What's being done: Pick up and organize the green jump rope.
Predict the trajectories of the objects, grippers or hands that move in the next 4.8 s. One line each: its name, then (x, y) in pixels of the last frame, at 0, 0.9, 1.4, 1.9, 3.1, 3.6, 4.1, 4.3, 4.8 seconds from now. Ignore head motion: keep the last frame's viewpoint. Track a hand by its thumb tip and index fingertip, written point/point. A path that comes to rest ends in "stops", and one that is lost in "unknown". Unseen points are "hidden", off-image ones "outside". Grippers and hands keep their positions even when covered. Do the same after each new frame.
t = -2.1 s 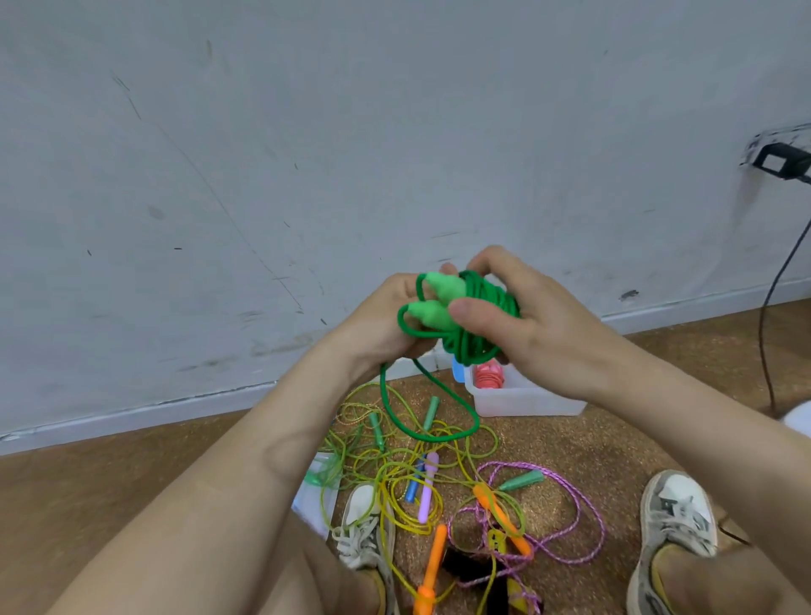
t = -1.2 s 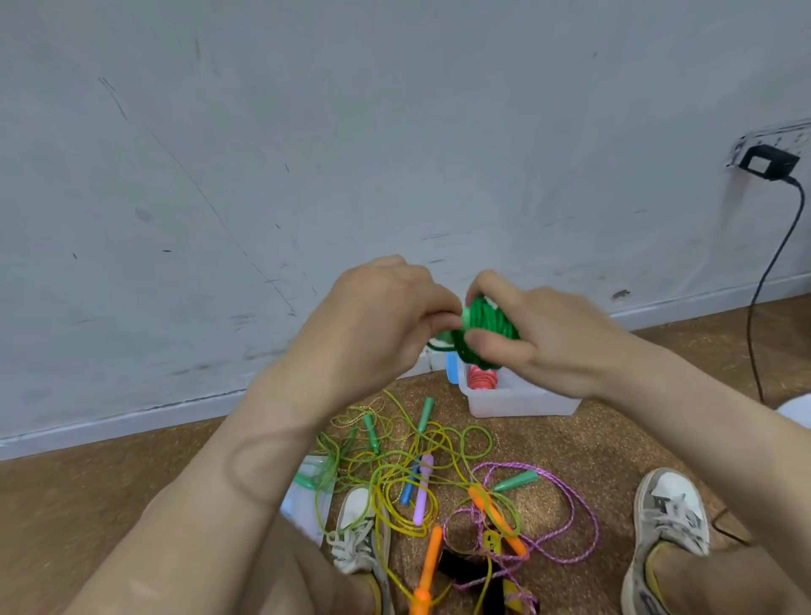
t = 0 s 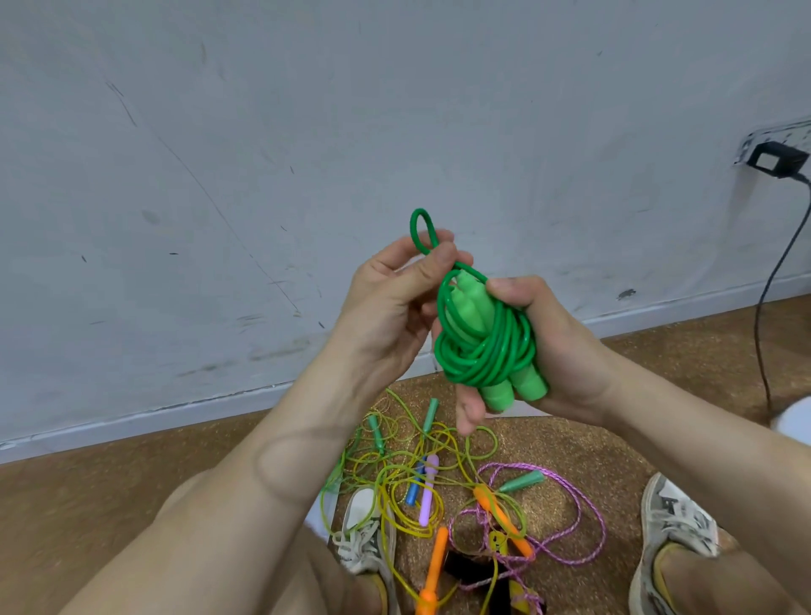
green jump rope: (484, 340) (527, 332) (514, 359) (498, 362) (503, 306) (529, 333) (527, 312) (539, 306) (518, 337)
left hand: (462, 251)/(461, 247) (474, 334)/(475, 302) (453, 350)/(456, 330) (447, 327)/(435, 336) (507, 314)/(496, 330) (514, 337)/(492, 342) (538, 295)/(527, 298) (546, 289)/(523, 290) (516, 333)/(515, 331)
right hand: (476, 290)/(428, 346) (514, 278)/(468, 356) (479, 305)/(447, 399) (485, 320)/(449, 387) (502, 277)/(509, 320) (522, 290)/(514, 338) (534, 337)/(523, 270) (556, 323)/(561, 268) (522, 350)/(525, 336)

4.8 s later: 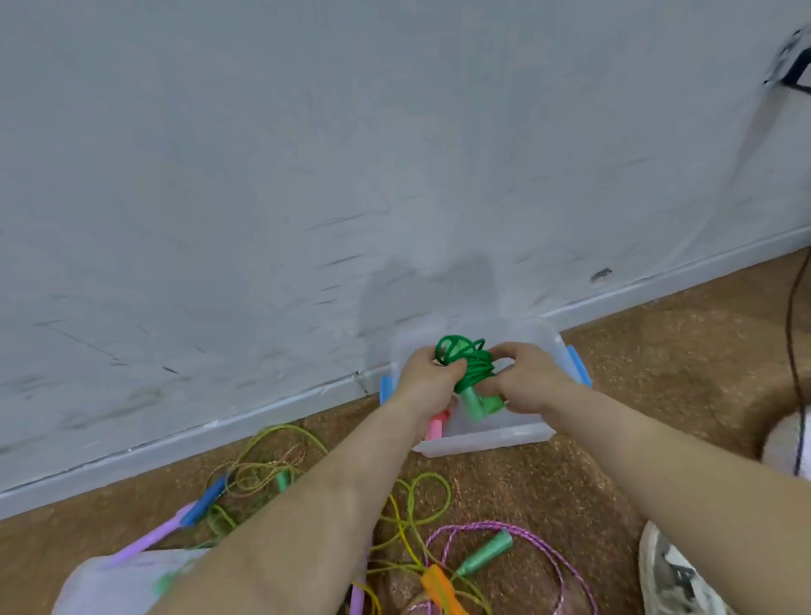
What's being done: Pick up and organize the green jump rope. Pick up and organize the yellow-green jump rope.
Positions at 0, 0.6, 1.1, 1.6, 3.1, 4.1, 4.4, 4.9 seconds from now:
green jump rope: (469, 368) (460, 398) (465, 407) stops
yellow-green jump rope with green handles: (412, 520) (412, 520) (374, 533) (374, 520) (476, 407) (443, 467) (472, 486) (477, 365)
yellow jump rope with lilac handles: (359, 593) (359, 593) (359, 593) (359, 593) (359, 593) (357, 598) (354, 597) (352, 573)
left hand: (465, 363)/(464, 360) (448, 418)/(465, 414) (343, 562)/(345, 526) (317, 538)/(310, 526) outside outside/(372, 591) outside (378, 587)/(373, 575)
right hand: (476, 391)/(479, 364) (475, 414)/(478, 420) (397, 554)/(383, 527) (437, 534)/(430, 523) unknown

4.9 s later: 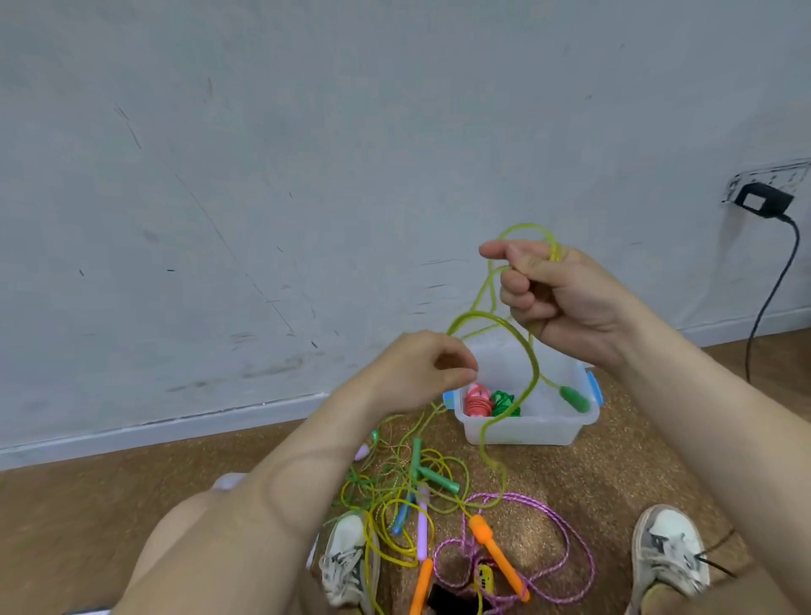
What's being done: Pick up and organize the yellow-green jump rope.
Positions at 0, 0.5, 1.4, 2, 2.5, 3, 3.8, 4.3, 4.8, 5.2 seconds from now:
yellow-green jump rope with green handles: (513, 304) (516, 309) (476, 334) (498, 303) (493, 352) (510, 313) (438, 353) (479, 325) (479, 320) (485, 339)
yellow jump rope with lilac handles: (413, 501) (412, 486) (400, 487) (415, 494) (431, 497) (428, 487) (418, 460) (361, 464) (402, 518) (402, 518)
left hand: (473, 373)/(470, 374) (439, 346)/(435, 358) (404, 326)/(404, 315) (463, 372)/(458, 360) (465, 327)/(468, 336) (404, 367)/(387, 360) (406, 278)/(412, 246) (310, 352)/(288, 296) (373, 392)/(394, 352) (450, 332)/(446, 310)
right hand: (501, 255)/(481, 258) (524, 255)/(501, 246) (482, 299)/(458, 288) (492, 223)/(479, 208) (448, 334)/(450, 318) (528, 242)/(543, 257) (413, 327)/(404, 357) (494, 299)/(477, 318) (462, 302)/(467, 318) (468, 294)/(471, 307)

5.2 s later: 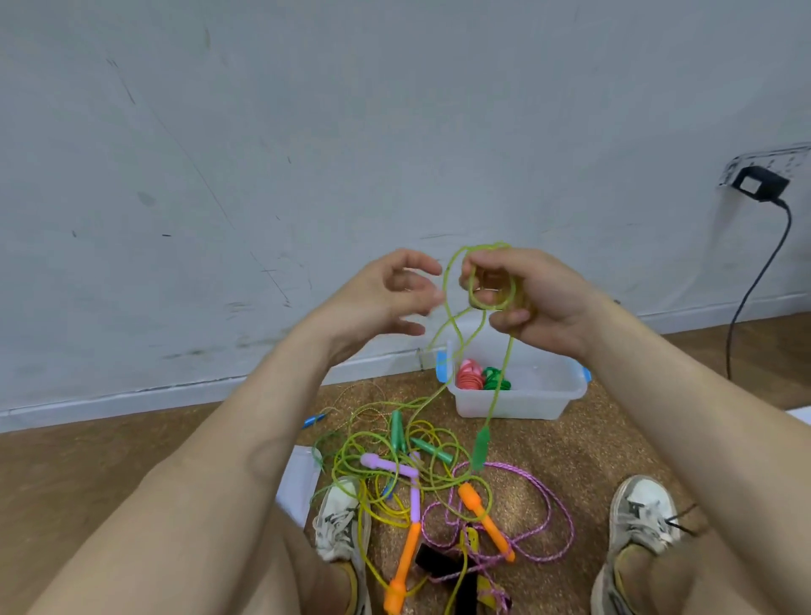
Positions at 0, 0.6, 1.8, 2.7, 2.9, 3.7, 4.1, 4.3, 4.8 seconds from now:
yellow-green jump rope with green handles: (482, 304) (475, 312) (399, 342) (441, 357) (426, 361) (364, 312) (394, 327) (408, 327) (409, 309)
left hand: (448, 297)/(445, 277) (487, 387)/(492, 401) (374, 241)/(396, 244) (425, 279)/(446, 303) (453, 318)/(454, 336) (329, 238)/(340, 242) (382, 268)/(390, 271) (404, 276)/(407, 291) (395, 246)/(423, 291)
right hand: (467, 260)/(469, 272) (463, 280)/(467, 291) (413, 277)/(385, 304) (438, 266)/(432, 272) (453, 257)/(426, 264) (381, 389)/(380, 396) (394, 379)/(373, 350) (384, 332)/(400, 352) (403, 337)/(417, 353)

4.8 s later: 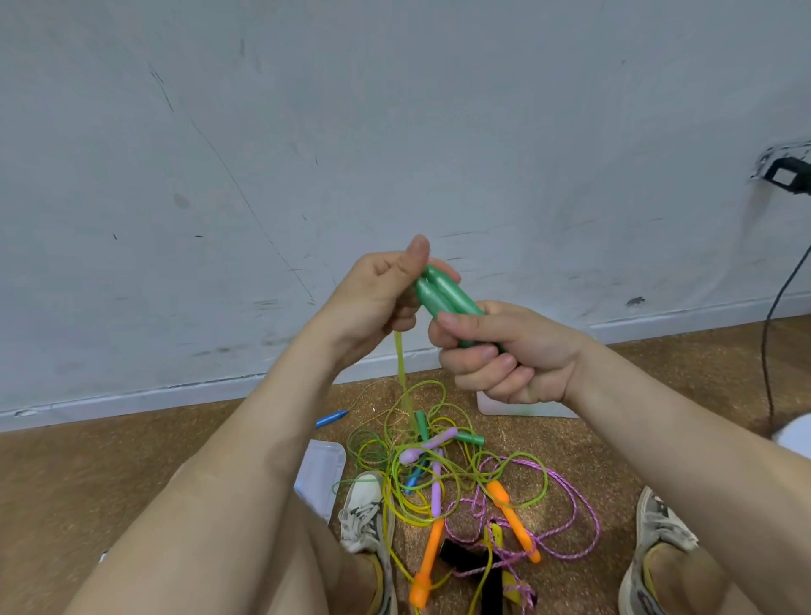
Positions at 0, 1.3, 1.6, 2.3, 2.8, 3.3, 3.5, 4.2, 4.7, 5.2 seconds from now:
yellow-green jump rope with green handles: (446, 302) (432, 373) (450, 320) (513, 299) (459, 358) (477, 279) (514, 258) (475, 367) (591, 218) (517, 271)
left hand: (431, 241)/(456, 286) (455, 363)/(435, 346) (471, 320)/(447, 323) (490, 313)/(476, 319) (466, 323)/(469, 330) (468, 309)/(475, 321) (487, 299)/(506, 325) (487, 336)/(450, 337) (429, 439)/(408, 445) (537, 339)/(541, 317)
right hand: (443, 328)/(455, 343) (424, 378)/(443, 368) (445, 339)/(474, 356) (507, 311)/(538, 294) (459, 380)/(475, 356) (473, 285)/(489, 309) (525, 250)/(527, 258) (457, 351)/(491, 362) (606, 193)/(573, 220) (524, 247)/(502, 283)

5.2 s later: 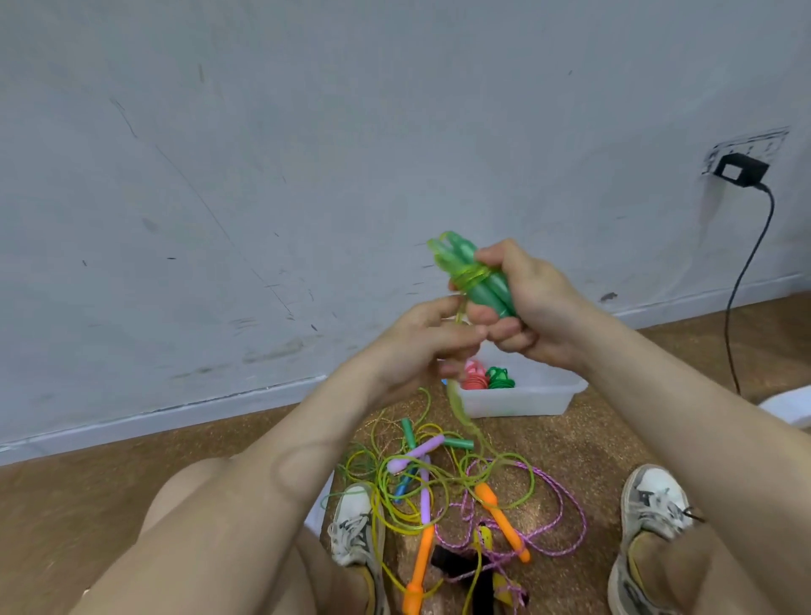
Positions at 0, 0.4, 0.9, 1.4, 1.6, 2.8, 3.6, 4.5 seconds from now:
yellow-green jump rope with green handles: (471, 276) (468, 316) (453, 371) (425, 353) (446, 301) (441, 314) (465, 352) (461, 286)
left hand: (494, 340)/(497, 319) (475, 341)/(457, 347) (462, 333)/(461, 337) (451, 310)/(435, 349) (445, 316)/(449, 349) (449, 281)/(420, 329) (470, 350)/(442, 339) (441, 295)/(447, 333)
right hand: (477, 253)/(458, 289) (467, 294)/(487, 308) (429, 298)/(445, 370) (409, 341)/(413, 310) (443, 279)/(444, 288) (427, 291)/(443, 294) (438, 292)/(476, 349) (458, 259)/(449, 294)

